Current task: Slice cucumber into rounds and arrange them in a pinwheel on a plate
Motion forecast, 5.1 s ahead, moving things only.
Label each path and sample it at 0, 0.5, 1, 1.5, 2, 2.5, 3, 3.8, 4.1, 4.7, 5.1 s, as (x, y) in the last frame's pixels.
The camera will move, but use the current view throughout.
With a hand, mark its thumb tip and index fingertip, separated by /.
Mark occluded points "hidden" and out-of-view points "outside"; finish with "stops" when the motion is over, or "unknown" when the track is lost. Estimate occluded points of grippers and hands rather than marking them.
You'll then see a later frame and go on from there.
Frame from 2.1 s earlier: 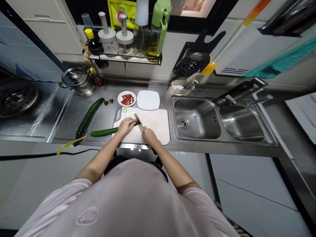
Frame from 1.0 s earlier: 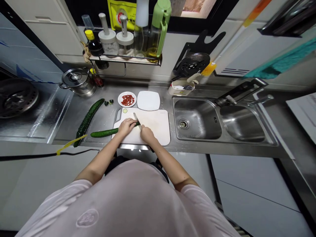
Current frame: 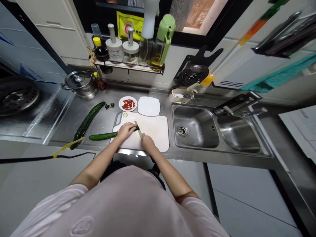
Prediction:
kitchen knife with black handle: (140, 134) (139, 131) (140, 132) (139, 131) (139, 132) (139, 131) (140, 134) (139, 131) (141, 136) (144, 140) (150, 138)
right hand: (144, 139)/(143, 138) (142, 136)/(141, 135) (143, 138)/(141, 135) (142, 136)/(141, 134) (143, 138)/(141, 136) (142, 136)/(140, 133) (144, 139)/(142, 137) (142, 137)/(141, 135) (144, 142)/(143, 140) (147, 146)/(146, 144) (153, 142)/(153, 141)

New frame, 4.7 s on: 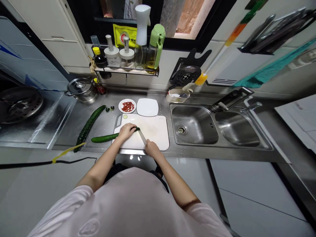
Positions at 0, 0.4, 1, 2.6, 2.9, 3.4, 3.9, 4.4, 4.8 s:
kitchen knife with black handle: (144, 140) (150, 137) (153, 134) (156, 135) stops
round cucumber slice: hidden hidden (144, 129) hidden (128, 117) stops
right hand: (148, 145)/(147, 144) (154, 141)/(153, 140) (158, 136)/(156, 131) (162, 138)/(160, 132) stops

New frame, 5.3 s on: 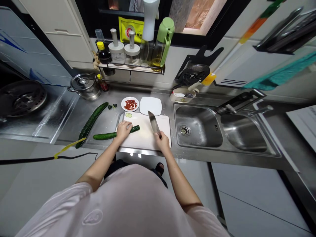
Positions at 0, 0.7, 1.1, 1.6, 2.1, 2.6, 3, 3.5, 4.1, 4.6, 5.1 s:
kitchen knife with black handle: (156, 128) (145, 129) (143, 130) (144, 130) (143, 130) (145, 136) (144, 134) (141, 129) (142, 131) (142, 131) (141, 129)
left hand: (132, 125)/(132, 124) (138, 128)/(138, 127) stops
right hand: (156, 134)/(155, 134) (147, 134)/(147, 132) (146, 135)/(145, 133) (145, 134)/(145, 133) (145, 135)/(145, 133) (147, 141)/(147, 140) (147, 138)/(146, 137) (144, 133)/(143, 131) (145, 135)/(144, 133) (144, 135)/(143, 133) (143, 133)/(142, 131)

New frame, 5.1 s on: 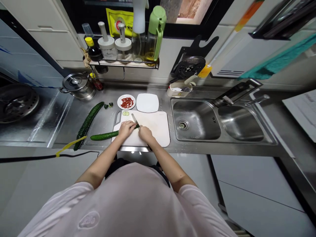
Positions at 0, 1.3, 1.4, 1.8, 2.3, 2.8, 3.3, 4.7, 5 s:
kitchen knife with black handle: (138, 126) (137, 126) (138, 127) (140, 132) (138, 127) (139, 131) (137, 126) (140, 132) (141, 133)
right hand: (141, 130)/(140, 129) (141, 131)/(139, 129) (141, 132)/(140, 130) (143, 137)/(142, 136) (141, 132)/(139, 130) (143, 136)/(142, 135) (140, 130)/(139, 129) (144, 138)/(143, 136) (144, 140)/(143, 138)

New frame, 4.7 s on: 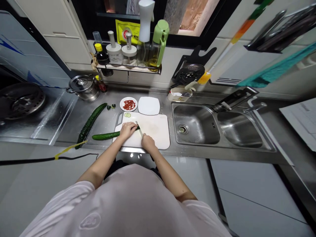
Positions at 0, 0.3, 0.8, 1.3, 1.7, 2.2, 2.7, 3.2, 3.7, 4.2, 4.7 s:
kitchen knife with black handle: (141, 134) (142, 135) (143, 137) (148, 135) (153, 134) (151, 136) (154, 137) (155, 137) (156, 137) (158, 136) (153, 130)
round cucumber slice: hidden hidden hidden hidden (147, 128) (142, 129) (132, 119) (130, 116) stops
left hand: (137, 127)/(138, 127) (136, 127)/(138, 127) (136, 127)/(138, 126) (136, 127)/(138, 126) (130, 122)/(131, 120) (143, 129)/(144, 127) (134, 120)/(132, 120) (129, 115)/(129, 114) (129, 116)/(130, 115) (128, 119)/(129, 118) (133, 126)/(134, 125)
right hand: (144, 139)/(143, 138) (145, 141)/(144, 140) (147, 144)/(145, 143) (151, 140)/(151, 139) (155, 138)/(156, 133) (153, 139)/(153, 132) (158, 142)/(158, 136) (159, 142)/(159, 137) (160, 141)/(160, 137) (160, 140)/(160, 137) (154, 134)/(152, 135)

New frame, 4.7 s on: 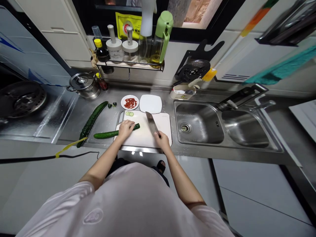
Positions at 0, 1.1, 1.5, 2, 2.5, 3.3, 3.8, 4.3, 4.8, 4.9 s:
kitchen knife with black handle: (155, 129) (145, 129) (144, 128) (143, 129) (145, 134) (143, 131) stops
right hand: (155, 133)/(154, 134) (147, 133)/(147, 132) (146, 133)/(146, 132) (145, 133)/(145, 133) (147, 138)/(147, 139) (146, 136)/(145, 135) stops

